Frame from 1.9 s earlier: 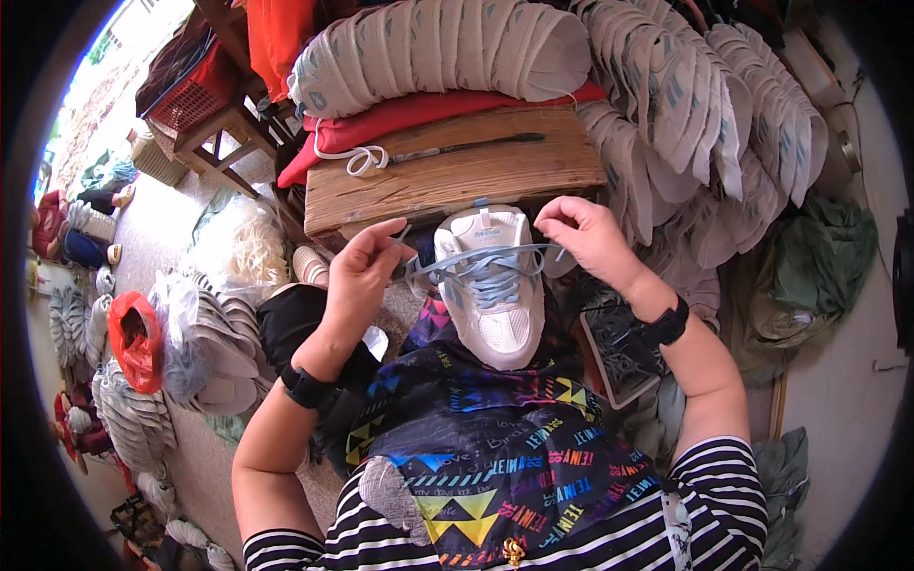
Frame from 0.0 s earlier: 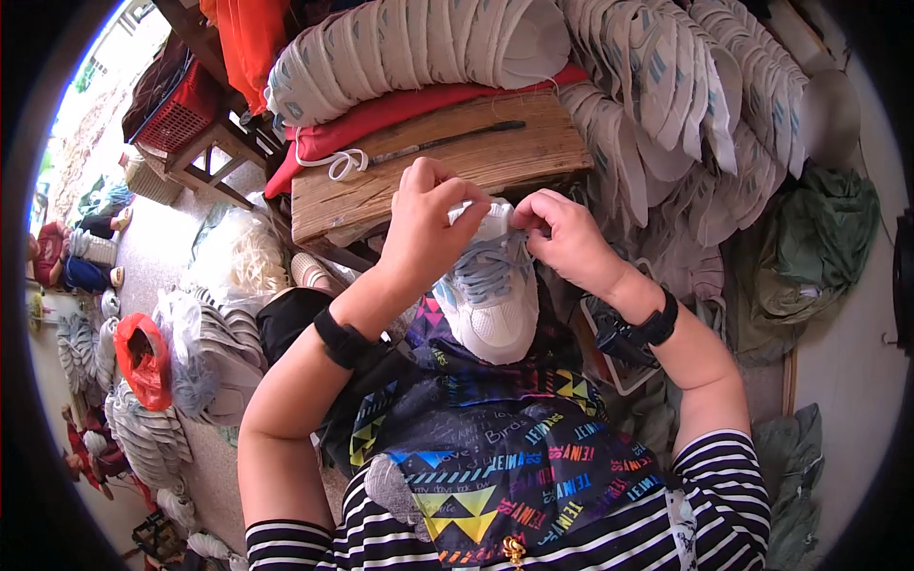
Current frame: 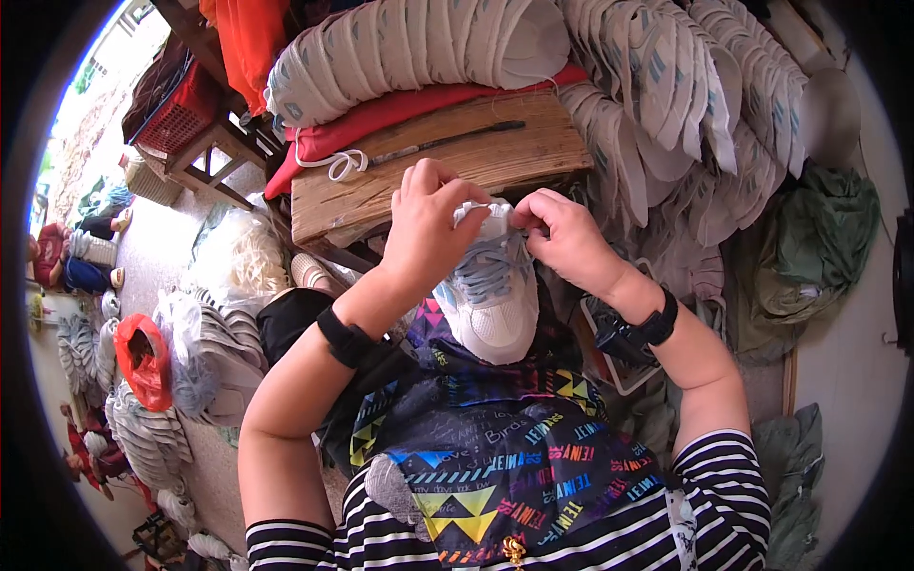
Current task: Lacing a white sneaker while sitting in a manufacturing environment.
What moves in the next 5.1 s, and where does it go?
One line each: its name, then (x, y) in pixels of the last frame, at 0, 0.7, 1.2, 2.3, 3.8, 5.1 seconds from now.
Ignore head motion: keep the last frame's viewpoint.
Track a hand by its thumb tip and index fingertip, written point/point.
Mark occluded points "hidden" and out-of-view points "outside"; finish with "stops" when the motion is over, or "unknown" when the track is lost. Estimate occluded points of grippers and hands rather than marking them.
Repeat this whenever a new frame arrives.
white sneaker upper: (490, 285) (493, 283) (494, 280) (494, 280) (510, 279) (485, 277)
light blue shoelace: (486, 267) (491, 271) (494, 270) (496, 272) (516, 260) (476, 261)
left hand: (480, 211)/(477, 201) (490, 237)/(491, 220) (492, 236)/(495, 216) (495, 238)/(497, 216) (500, 211)/(495, 204) (437, 304)/(430, 296)
right hand: (533, 230)/(520, 220) (532, 235)/(521, 222) (529, 210)/(522, 197) (525, 213)/(520, 202) (540, 216)/(544, 205) (514, 256)/(518, 249)

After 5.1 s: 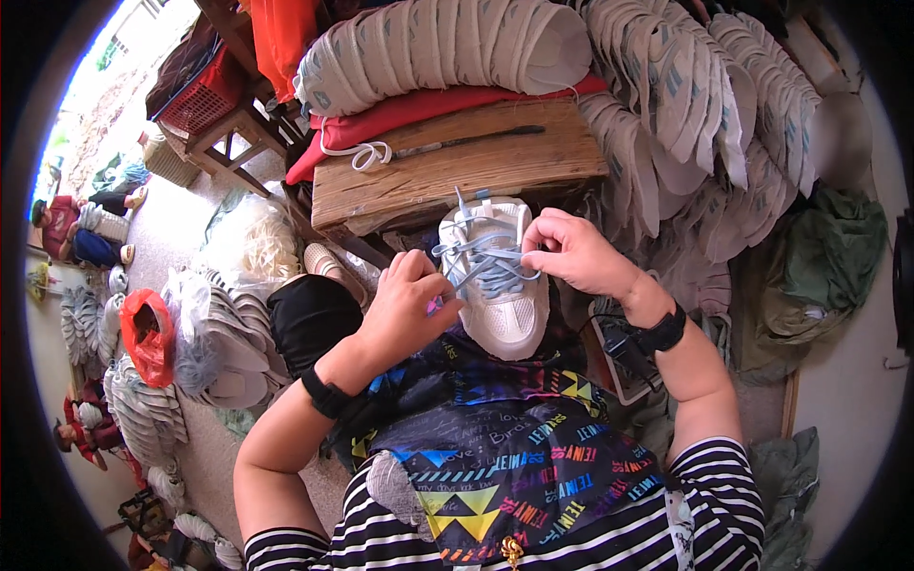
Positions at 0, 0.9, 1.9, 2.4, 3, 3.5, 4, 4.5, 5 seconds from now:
white sneaker upper: hidden hidden (438, 281) (438, 281) (361, 330) (377, 243) (489, 242) (495, 263) (503, 271)
left hand: (449, 304)/(442, 295) (408, 283)/(413, 269) (447, 301)/(437, 277) (447, 308)/(451, 295) (359, 330)/(355, 324) (337, 340)/(351, 321) (444, 249)/(465, 233) (486, 233)/(433, 181) (487, 242)/(455, 198)
right hand: (528, 261)/(532, 254) (545, 288)/(539, 266) unknown

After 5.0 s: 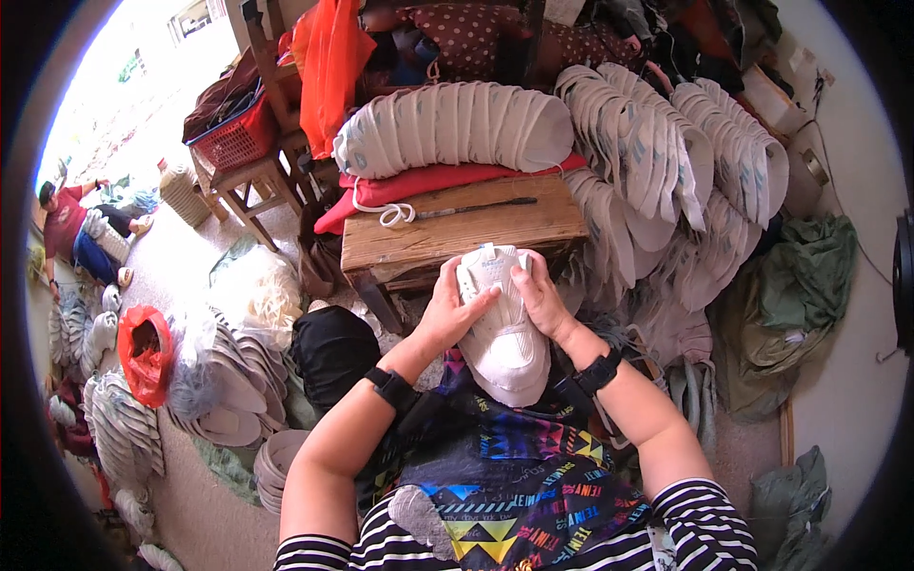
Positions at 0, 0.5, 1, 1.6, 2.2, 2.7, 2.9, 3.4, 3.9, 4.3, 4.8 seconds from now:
light blue shoelace: hidden hidden (604, 360) (578, 351) (544, 350) (531, 336) (516, 336) (542, 315) (521, 318) (521, 322) (514, 317)
left hand: (492, 292)/(463, 257) (471, 289)/(448, 255) (467, 287)/(442, 255) (551, 394)/(558, 345) (474, 368)/(476, 376) (524, 357)/(528, 373) (524, 349)/(515, 373) (488, 333)/(492, 330) (491, 342)/(493, 326) (496, 324)/(494, 310) (490, 326)/(491, 309)
right hand: (515, 269)/(516, 252) (568, 352)/(569, 350) (603, 358)/(604, 361) (555, 391)/(559, 385) (630, 327)/(631, 325) (553, 320)/(537, 301) (524, 336)/(510, 324) (527, 316)/(530, 313) (514, 320)/(521, 312) stops

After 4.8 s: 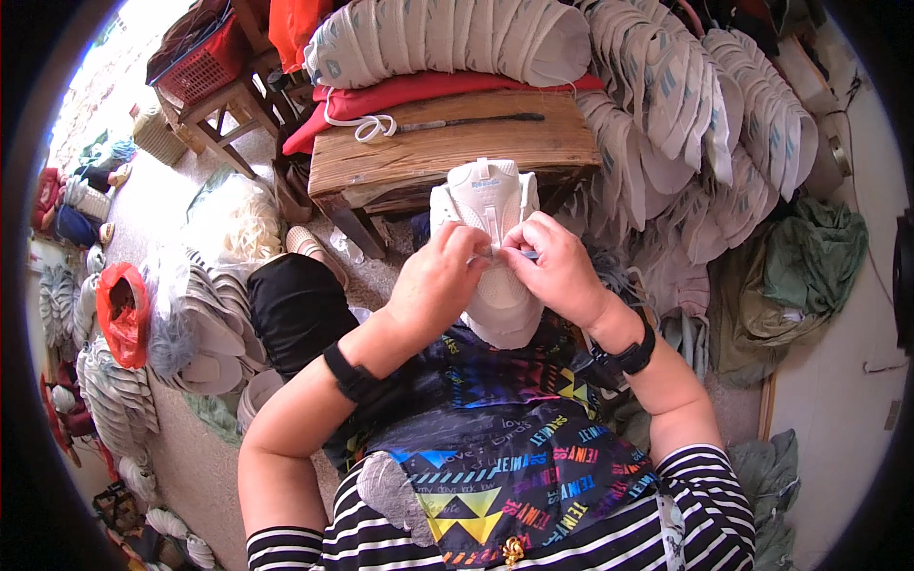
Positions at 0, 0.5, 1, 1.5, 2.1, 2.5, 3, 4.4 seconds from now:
light blue shoelace: (508, 254) (474, 255) (478, 266) (483, 266) (493, 256) (496, 257) (495, 257) (471, 268)
left hand: (480, 262)/(481, 243) (340, 305)/(345, 307) (172, 443)/(173, 446) (183, 420)/(194, 417) (441, 252)/(447, 255) (470, 265)/(464, 278) (476, 267)/(478, 275) (454, 284)/(465, 254)
right hand: (507, 253)/(514, 246) (559, 263)/(560, 255) (632, 294)/(623, 293) (684, 380)/(688, 381) (535, 245)/(532, 250) (525, 258)/(528, 267) (527, 249)/(535, 246) (517, 245)/(512, 233)

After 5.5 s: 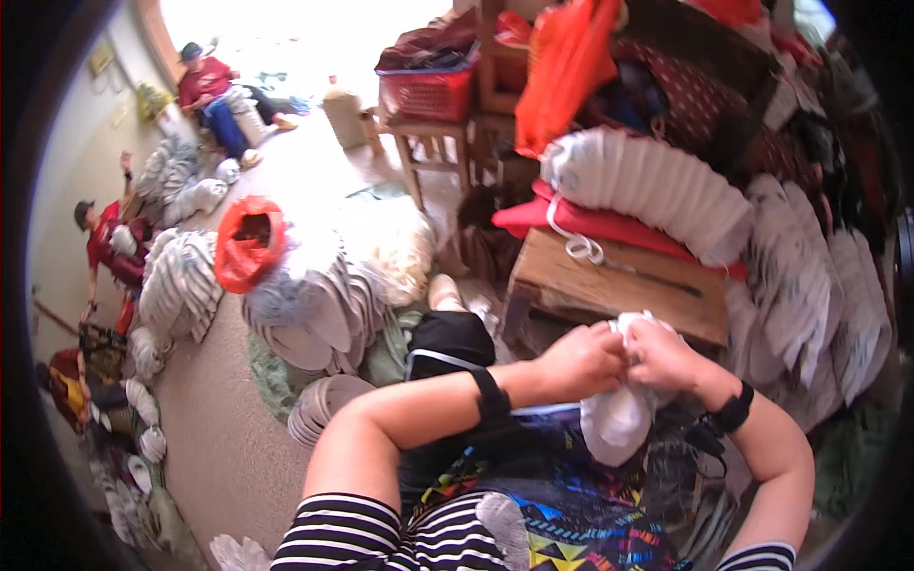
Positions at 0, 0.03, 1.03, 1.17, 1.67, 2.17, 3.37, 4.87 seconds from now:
white sneaker upper: (621, 393) (618, 391) (626, 388) (624, 386) (622, 385) (620, 387) (622, 387) (635, 380)
light blue shoelace: (550, 410) (548, 410) (655, 364) (652, 360) (652, 349) (648, 338) (651, 341) (635, 367)
left hand: (608, 384)/(610, 374) (610, 384)/(609, 376) (645, 382)/(644, 370) (639, 371)/(639, 362) (644, 360)/(638, 354) (645, 357)/(640, 353) (648, 362)/(652, 355) (635, 341)/(634, 352)
right hand: (625, 374)/(624, 358) (626, 374)/(625, 362) (655, 404)/(648, 377) (654, 403)/(651, 375) (647, 393)/(649, 374) (644, 389)/(647, 382) (652, 393)/(659, 383) (662, 351)/(657, 346)

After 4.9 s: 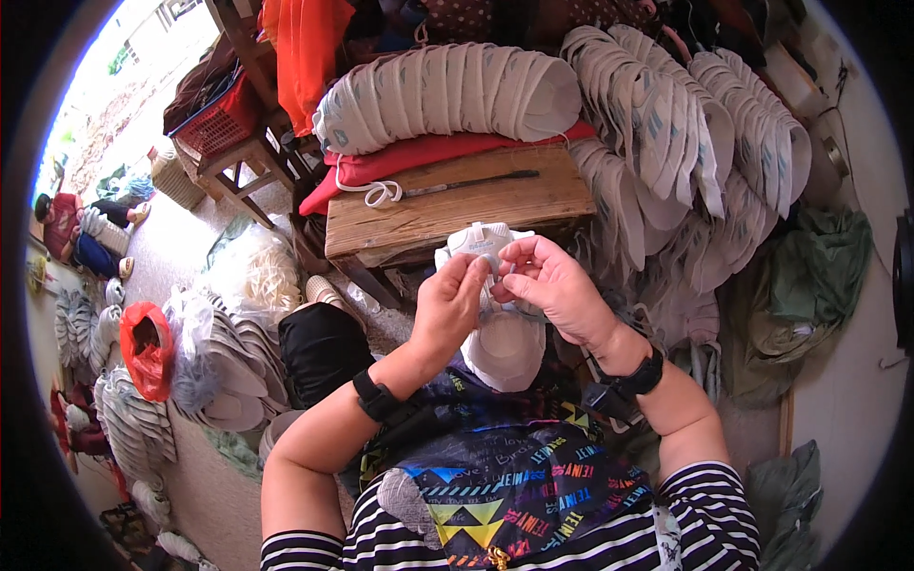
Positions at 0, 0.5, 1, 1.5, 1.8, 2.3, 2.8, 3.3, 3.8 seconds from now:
light blue shoelace: (493, 290) (485, 285) (488, 288) (535, 236) (443, 271) (475, 305) (479, 305) (481, 304) hidden
left hand: (482, 263)/(489, 274) (477, 278)/(484, 279) (479, 294)/(483, 290) (504, 318)/(522, 332) (322, 190)/(353, 273) (457, 348)/(444, 337) (465, 337)/(451, 341) (430, 263)/(429, 298) unknown
right hand: (512, 262)/(505, 258) (494, 272)/(481, 264) (504, 261)/(497, 255) outside (549, 137)/(548, 133) (537, 330)/(538, 329) (536, 345)/(527, 343) (510, 393)/(492, 362) (500, 411)/(484, 372)

